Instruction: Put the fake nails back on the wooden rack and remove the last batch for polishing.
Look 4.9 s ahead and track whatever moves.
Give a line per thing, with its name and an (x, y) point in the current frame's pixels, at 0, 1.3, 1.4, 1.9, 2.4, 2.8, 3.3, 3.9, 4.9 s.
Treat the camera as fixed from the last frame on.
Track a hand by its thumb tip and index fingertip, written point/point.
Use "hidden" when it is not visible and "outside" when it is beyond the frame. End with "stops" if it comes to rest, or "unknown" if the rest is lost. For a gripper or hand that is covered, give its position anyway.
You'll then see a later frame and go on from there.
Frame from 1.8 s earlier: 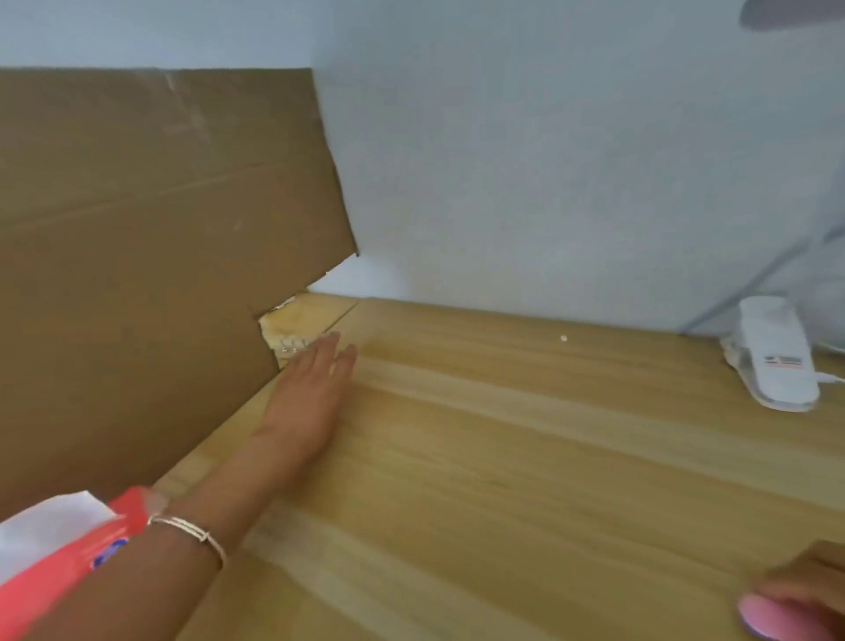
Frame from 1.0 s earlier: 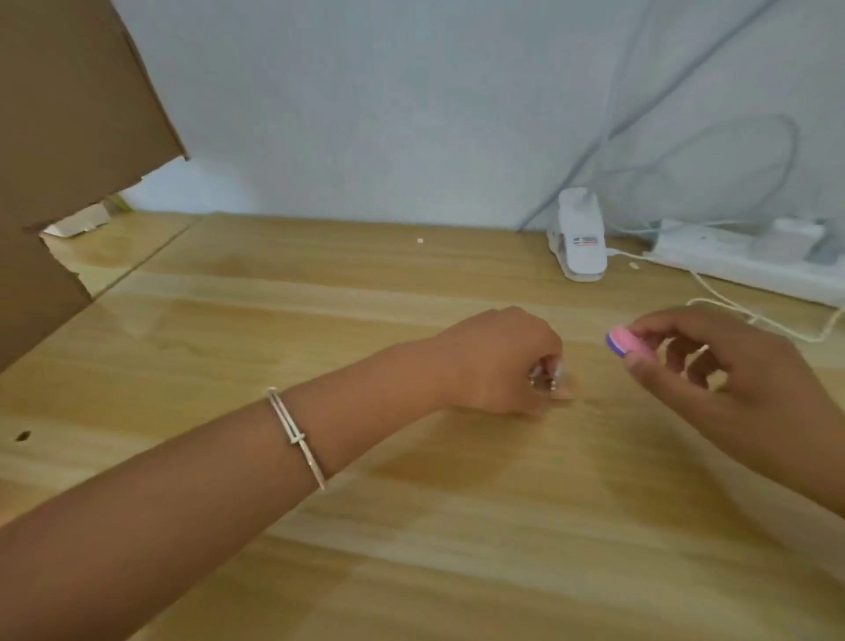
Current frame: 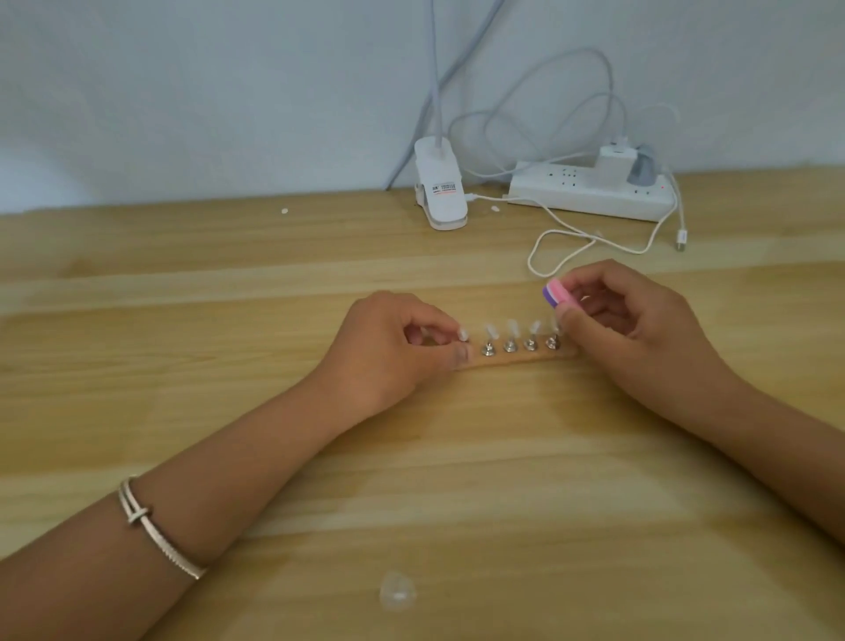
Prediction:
pink and purple nail buffer: (560, 295) (505, 433) (490, 456) (488, 458) (488, 460) (504, 427) (508, 423) (482, 475) (505, 445)
clear fake nail on metal stand: (463, 341) (476, 448) (476, 448) (477, 447) (479, 445) (480, 444) (482, 442) hidden hidden
left hand: (477, 353)/(469, 337) (495, 455)/(507, 463) (498, 459)/(507, 463) (493, 461)/(498, 466) (492, 459)/(503, 462) (493, 456)/(500, 462) (489, 456)/(502, 458) (492, 463)/(502, 465) (491, 456)/(510, 463)
right hand: (555, 305)/(552, 291) (526, 440)/(502, 409) (516, 448)/(491, 418) (518, 447)/(490, 419) (513, 447)/(488, 423) (521, 428)/(498, 404) (528, 425)/(503, 398) (520, 450)/(484, 428) (531, 433)/(505, 406)

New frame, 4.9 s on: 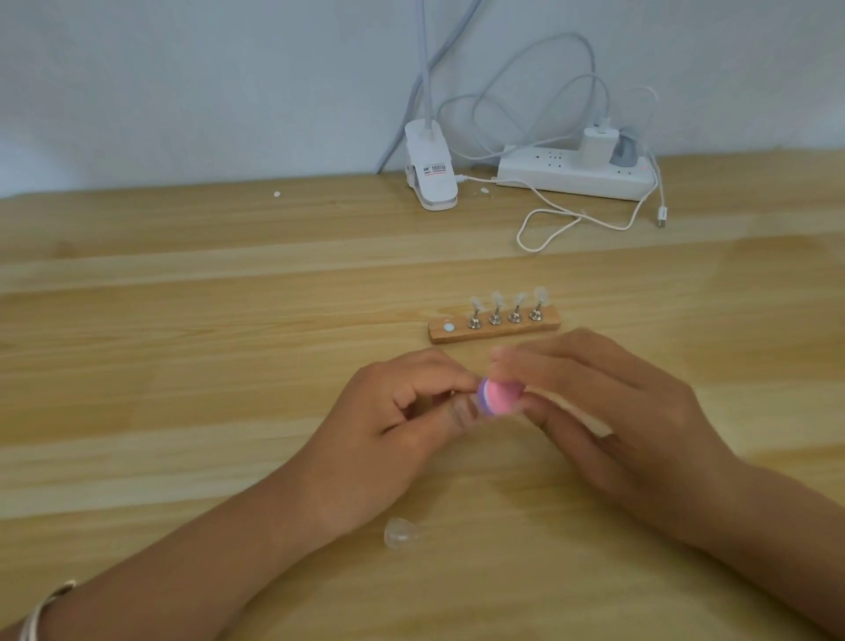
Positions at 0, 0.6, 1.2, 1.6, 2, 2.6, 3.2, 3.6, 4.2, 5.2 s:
pink and purple nail buffer: (499, 395) (477, 425) (479, 427) (498, 390) (496, 395) (515, 362) (494, 386) (498, 383) (497, 396) (494, 415)
left hand: (486, 402)/(504, 410) (488, 413)/(498, 420) (488, 411)/(500, 413) (489, 400)/(507, 399) (492, 402)/(510, 413) (476, 392)/(494, 416) (470, 386)/(484, 420) (483, 392)/(487, 423) (487, 393)/(490, 424) (478, 392)/(491, 426)
right hand: (523, 383)/(498, 359) (507, 403)/(478, 386) (511, 402)/(476, 386) (526, 383)/(498, 359) (517, 385)/(497, 375) (525, 369)/(509, 350) (527, 378)/(493, 355) (525, 379)/(494, 360) (526, 388)/(494, 371) (527, 397)/(493, 387)

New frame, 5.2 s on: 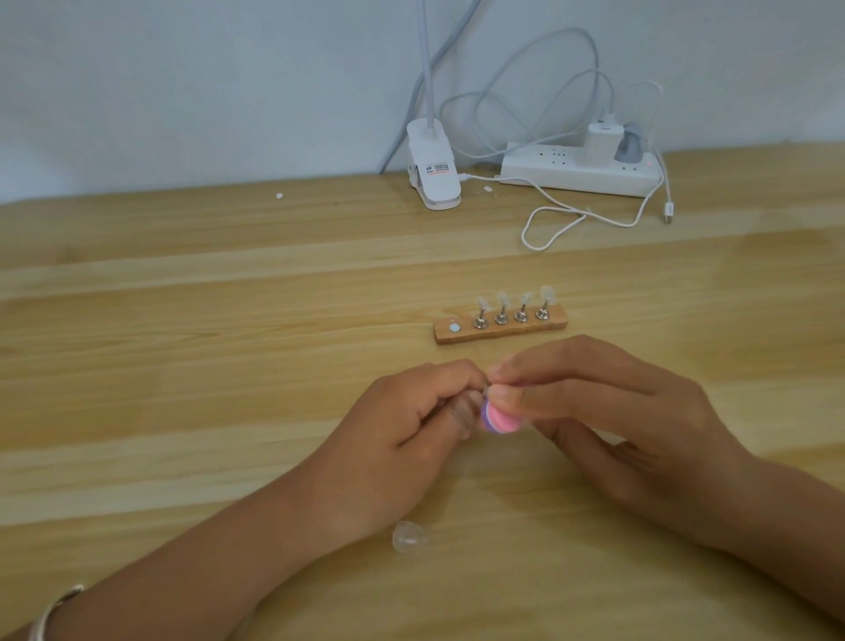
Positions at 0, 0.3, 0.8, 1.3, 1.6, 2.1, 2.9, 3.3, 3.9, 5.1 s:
pink and purple nail buffer: (502, 416) (505, 417) (506, 411) (490, 428) (498, 416) (501, 413) (510, 394) (508, 410) (515, 397) (510, 405)
left hand: (486, 393)/(500, 427) (484, 394)/(496, 428) (488, 398)/(503, 438) (491, 400)/(499, 442) (492, 401)/(497, 442) (492, 402)/(503, 442) (484, 401)/(497, 437) (502, 413)/(516, 403) (495, 412)/(506, 396) (504, 420)/(510, 402)
right hand: (535, 397)/(501, 388) (535, 395)/(502, 388) (539, 392)/(507, 383) (525, 399)/(493, 398) (531, 396)/(497, 388) (533, 400)/(498, 384) (540, 387)/(508, 374) (535, 402)/(506, 378) (540, 400)/(515, 376) (542, 396)/(508, 380)

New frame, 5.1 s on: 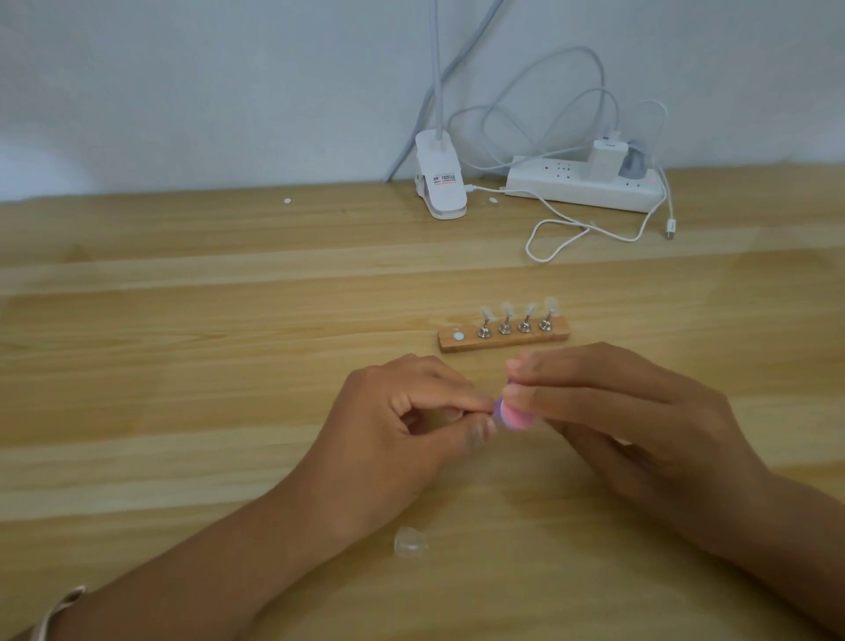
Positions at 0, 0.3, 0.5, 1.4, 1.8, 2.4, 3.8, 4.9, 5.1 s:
pink and purple nail buffer: (514, 415) (497, 442) (513, 412) (500, 432) (508, 424) (514, 414) (500, 447) (499, 437) (530, 390)
clear fake nail on metal stand: hidden hidden hidden (487, 397) (488, 397) hidden hidden hidden (501, 409)
left hand: (507, 429)/(513, 412) (502, 431)/(507, 412) (504, 426)/(509, 406) (493, 400)/(505, 391) (502, 404)/(514, 389) (501, 410)/(516, 407) (492, 402)/(499, 447) (515, 429)/(528, 422) (509, 421)/(518, 416)
right hand: (545, 407)/(512, 390) (532, 420)/(497, 408) (545, 401)/(514, 385) (529, 414)/(509, 395) (533, 416)/(514, 389) (535, 407)/(516, 384) (529, 420)/(502, 406) (533, 414)/(499, 392) (557, 388)/(526, 365)

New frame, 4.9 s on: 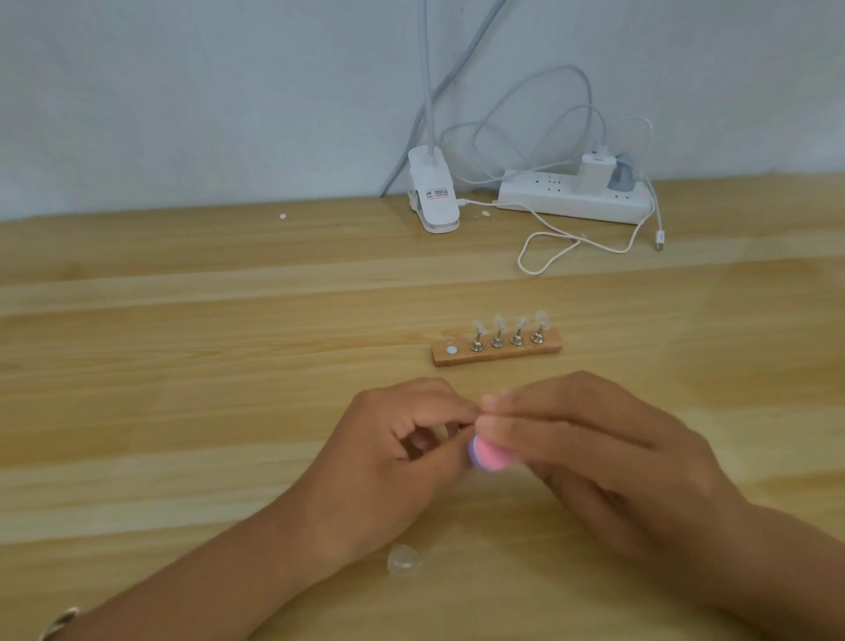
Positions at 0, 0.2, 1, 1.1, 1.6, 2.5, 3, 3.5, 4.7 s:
pink and purple nail buffer: (491, 452) (522, 404) (490, 449) (511, 419) (499, 435) (513, 411) (510, 416) (499, 431) (501, 420)
clear fake nail on metal stand: hidden (493, 424) (462, 426) (464, 426) hidden hidden hidden hidden hidden
left hand: (506, 444)/(519, 437) (500, 436)/(510, 431) (496, 445)/(504, 424) (498, 442)/(507, 422) (494, 434)/(510, 413) (503, 428)/(514, 414) (494, 429)/(509, 411) (500, 431)/(514, 414) (503, 430)/(509, 412)
right hand: (525, 428)/(490, 408) (548, 401)/(517, 380) (521, 426)/(490, 411) (534, 412)/(507, 395) (521, 420)/(498, 405) (531, 411)/(513, 385) (539, 405)/(506, 393) (521, 419)/(499, 394) (523, 412)/(496, 394)

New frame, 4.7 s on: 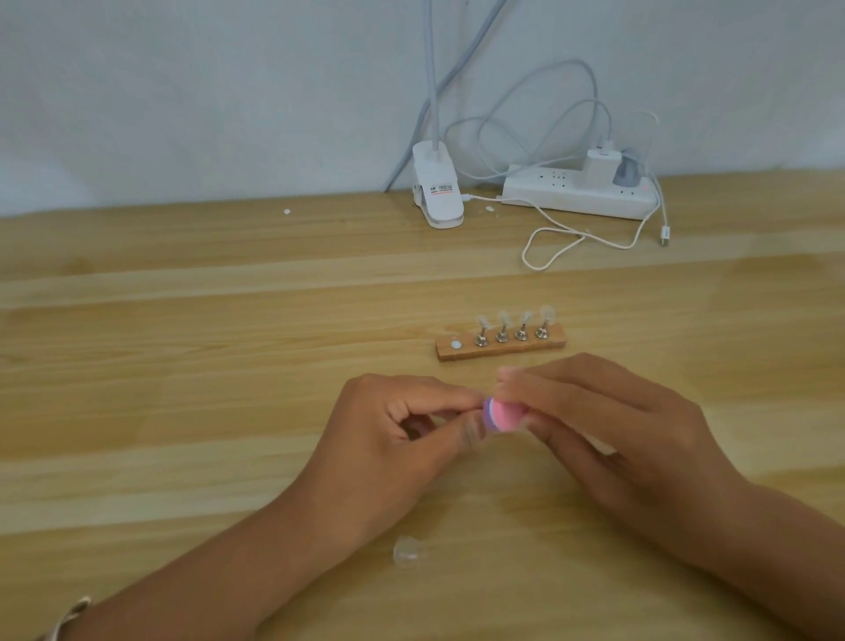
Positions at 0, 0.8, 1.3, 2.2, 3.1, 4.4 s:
pink and purple nail buffer: (506, 414) (536, 377) (534, 392) (525, 406) (531, 393) (506, 420)
wooden rack with fake nails: (500, 342) (500, 342) (500, 342) (485, 362) (484, 369) (484, 369)
clear fake nail on metal stand: hidden (437, 333) (465, 325) (438, 352) hidden (434, 355)
clear fake nail on metal stand: (482, 332) (482, 332) (482, 332) (463, 355) (470, 370) (477, 407)
left hand: (507, 423)/(514, 405) (437, 344)/(453, 334) (478, 337)/(477, 329) (450, 367)/(442, 358) (470, 367)/(478, 364) (490, 425)/(506, 410)
right hand: (528, 406)/(501, 388) (558, 376)/(533, 356) (551, 388)/(525, 371) (539, 409)/(515, 389) (545, 404)/(521, 378) (536, 410)/(498, 393)

